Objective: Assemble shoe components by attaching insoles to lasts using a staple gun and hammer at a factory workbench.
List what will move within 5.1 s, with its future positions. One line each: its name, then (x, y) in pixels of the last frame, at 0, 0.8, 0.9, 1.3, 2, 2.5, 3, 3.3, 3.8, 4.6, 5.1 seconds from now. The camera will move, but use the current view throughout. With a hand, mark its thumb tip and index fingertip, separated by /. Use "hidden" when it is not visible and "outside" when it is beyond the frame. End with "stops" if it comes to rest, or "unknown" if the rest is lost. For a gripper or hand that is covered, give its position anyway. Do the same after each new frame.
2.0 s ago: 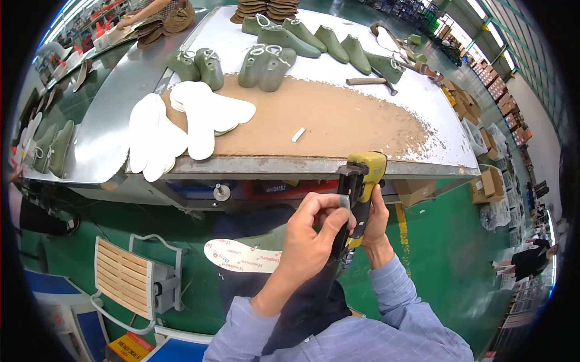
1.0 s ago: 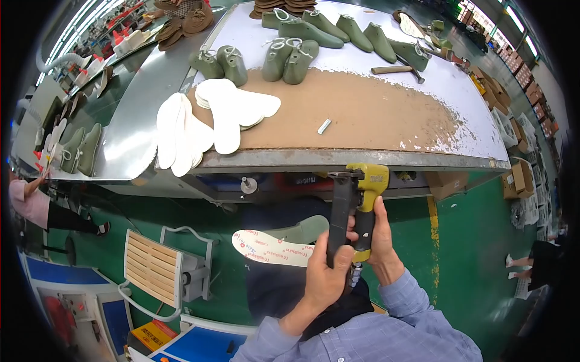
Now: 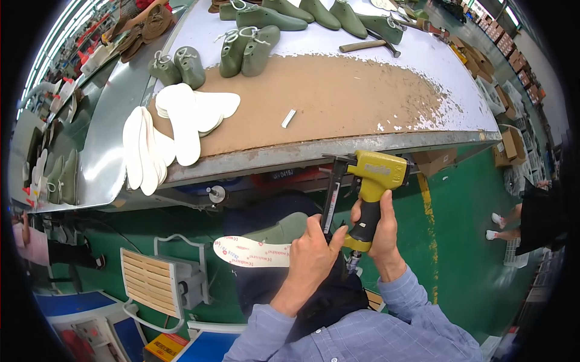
yellow and black staple gun: (370, 190) (392, 184) (388, 183) (377, 188) (373, 186) (385, 208) (337, 244) (336, 248) (326, 256) (296, 266) (266, 275)
strip of staples: (288, 119) (304, 130) (336, 173) (367, 214) hidden hidden hidden hidden hidden hidden hidden
green shoe last: (279, 231) (279, 231) (279, 231) (279, 231) (279, 231) (279, 231) (269, 245) (269, 246) (270, 244) (267, 247) (273, 244)
white insole with red print: (256, 252) (256, 252) (256, 252) (256, 252) (256, 252) (256, 252) (266, 240) (267, 241) (267, 240) (266, 244) (271, 240)
left hand: (340, 230)/(320, 219) (309, 129)/(303, 119) (338, 165)/(327, 145) (366, 214)/(367, 193) (342, 279)/(325, 254) (341, 249)/(326, 226) (294, 247)/(284, 218) (295, 245)/(282, 216) (291, 245)/(280, 217) (283, 249)/(278, 223) (257, 264)/(242, 238)
right hand: (390, 189)/(359, 197) (407, 180)/(378, 188) (400, 180)/(372, 183) (388, 184)/(359, 186) (391, 178)/(363, 191) (411, 204)/(375, 199) (351, 262)/(338, 246) (341, 262)/(337, 239) (329, 276)/(331, 246) (301, 285)/(303, 255) (275, 297)/(275, 264)

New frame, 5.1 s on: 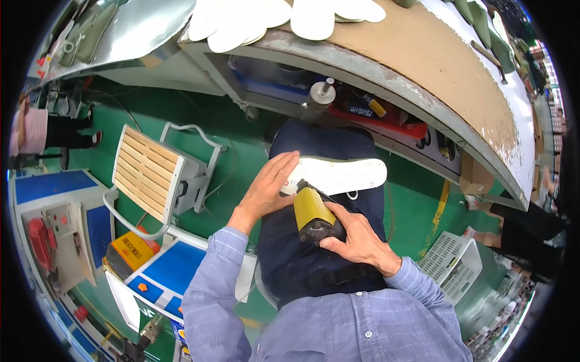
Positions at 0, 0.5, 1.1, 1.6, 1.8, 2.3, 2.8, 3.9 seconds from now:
yellow and black staple gun: (316, 215) (320, 216) (486, 119) (482, 122) (482, 123) (483, 108) (488, 112) (488, 112)
green shoe last: (335, 181) (340, 179) (342, 113) (128, 41) (118, 38) (103, 25) stops
white insole with red print: outside outside outside outside outside outside (463, 44) (465, 48)
left hand: (296, 194)/(299, 159) (300, 196)/(302, 157) (359, 118)/(314, 56) (134, 45)/(114, 57) (119, 44)/(101, 56) (208, 12)/(186, 5) (390, 44)/(391, 21) (399, 1)/outside
right hand: (318, 246)/(326, 205) (324, 247)/(331, 206) (481, 134)/(492, 119) (476, 138)/(490, 122) (476, 143)/(489, 125) (476, 127)/(491, 109) (437, 80)/(443, 47) (445, 97)/(473, 87)

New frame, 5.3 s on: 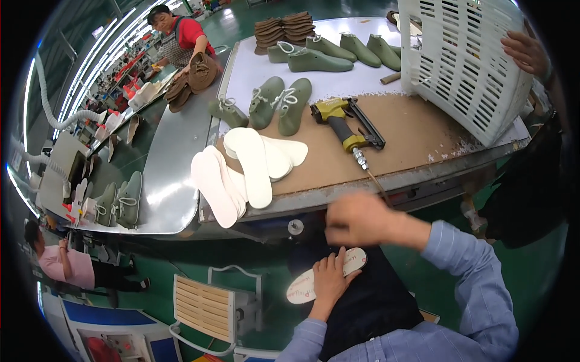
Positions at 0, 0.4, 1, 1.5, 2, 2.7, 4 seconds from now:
yellow and black staple gun: (344, 125) (346, 125) (401, 269) (380, 275) (358, 287) (336, 298) (411, 145)
green shoe last: (328, 281) (330, 281) (328, 278) (330, 279) (331, 278) (337, 271) (157, 220)
left hand: (358, 272)/(341, 249) (360, 272)/(345, 252) (355, 271)/(342, 249) (354, 273)/(346, 249) (337, 284)/(331, 258) (322, 298)/(302, 274) (156, 234)/(153, 243)
right hand: (334, 238)/(337, 226) (352, 146)/(348, 124) (403, 287)/(403, 267) (386, 292)/(383, 267) (362, 301)/(364, 279) (340, 314)/(340, 290) (415, 163)/(413, 138)

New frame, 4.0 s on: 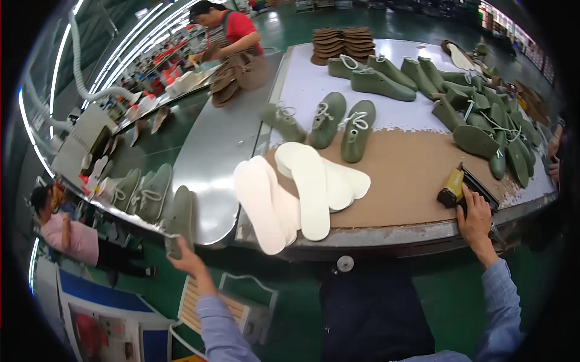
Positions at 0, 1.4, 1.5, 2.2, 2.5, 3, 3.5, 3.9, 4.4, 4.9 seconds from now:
yellow and black staple gun: (460, 190) (458, 188) (458, 188) (458, 188) (458, 188) (458, 188) (456, 182) (439, 301) (402, 317) (361, 337)
green shoe last: (180, 222) (152, 190) stops
green shoe last: (358, 130) (345, 145) (350, 149) (316, 293) (340, 314) (349, 312) (359, 310) (360, 310) (360, 310) (366, 307)
white insole with red print: (311, 190) (285, 193) (293, 190) (343, 338) (346, 326) (349, 310) (362, 306) (363, 305) (361, 306) (366, 304)
left hand: (177, 236)/(170, 243) (286, 187)/(267, 167) (287, 189)/(271, 168) (295, 307)/(323, 278) (312, 316)/(333, 296) (377, 311)/(363, 284) (377, 310)/(374, 287) (376, 311)/(376, 288) (376, 310)/(377, 285) (339, 328)/(336, 305)
right hand: (461, 209)/(465, 184) (358, 148)/(362, 133) (369, 153)/(373, 137) (360, 335)/(358, 307) (364, 338)/(352, 307) (377, 304)/(369, 299) (459, 204)/(462, 180) (451, 319)/(433, 309) (401, 337)/(407, 312) (366, 356)/(372, 327)

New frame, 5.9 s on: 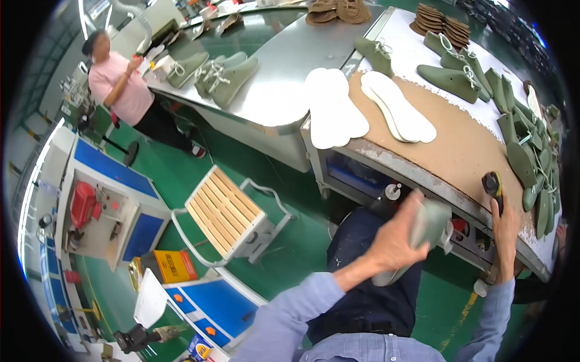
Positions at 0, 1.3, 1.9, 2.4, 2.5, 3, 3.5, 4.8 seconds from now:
yellow and black staple gun: (495, 188) (512, 182) (512, 182) (512, 182) (512, 182) (512, 182) (498, 177) (398, 272)
green shoe last: (419, 237) (243, 80) stops
green shoe last: (449, 82) (449, 82) (450, 82) (440, 159) (438, 184) (357, 257) (371, 253) (371, 254)
white insole with red print: (321, 109) (450, 121) (503, 171) (476, 213) (447, 221) (359, 250) (375, 248) (375, 249)
left hand: (426, 245)/(417, 194) (432, 182)/(439, 160) (470, 87)/(452, 69) (441, 166)/(441, 163) (428, 206)/(436, 198) (391, 271)/(403, 234) (394, 260)/(397, 234) (372, 262)/(388, 239)
right hand: (494, 203)/(503, 186) (437, 157)/(441, 131) (476, 190)/(481, 175) (465, 233)/(454, 225) (439, 231)/(424, 222) (378, 256)/(376, 242) (493, 191)/(505, 180) (393, 290)/(397, 274)

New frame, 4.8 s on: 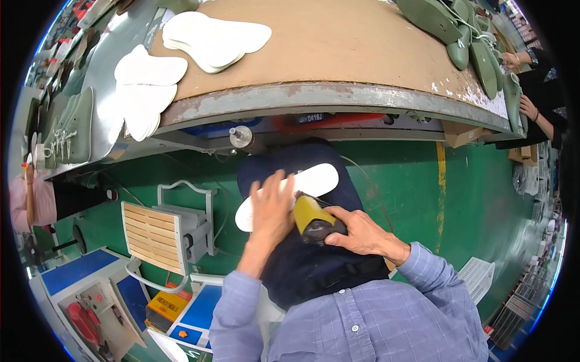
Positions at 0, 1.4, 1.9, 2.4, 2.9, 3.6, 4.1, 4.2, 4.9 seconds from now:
yellow and black staple gun: (316, 220) (400, 54) (404, 61) (404, 61) (404, 61) (404, 61) (404, 61) (404, 61) (402, 52)
green shoe last: (289, 201) (84, 135) (92, 106) (90, 117) stops
white insole with red print: (286, 196) (99, 155) hidden hidden hidden hidden hidden hidden hidden
green shoe last: outside outside outside (179, 1) (176, 2) (227, 150) (261, 212) (265, 215) (290, 207)
white insole with red print: (204, 40) (204, 40) (198, 40) (225, 21) (289, 46) (243, 120) (258, 206) (263, 210) (289, 202)
left hand: (295, 208)/(294, 179) (66, 161)/(62, 154) (102, 98)/(84, 91) (170, 5)/(158, 12) (164, 10)/(170, 8) (237, 211)/(215, 175) (292, 220)/(265, 185) (301, 218)/(285, 176) (318, 204)/(305, 174)
right hand: (323, 241)/(326, 211) (404, 77)/(408, 48) (225, 74)/(240, 46) (281, 30)/(277, 29) (310, 89)/(324, 64) (268, 218)/(254, 135) (307, 204)/(287, 203) (305, 202)/(289, 200) (409, 85)/(415, 54)

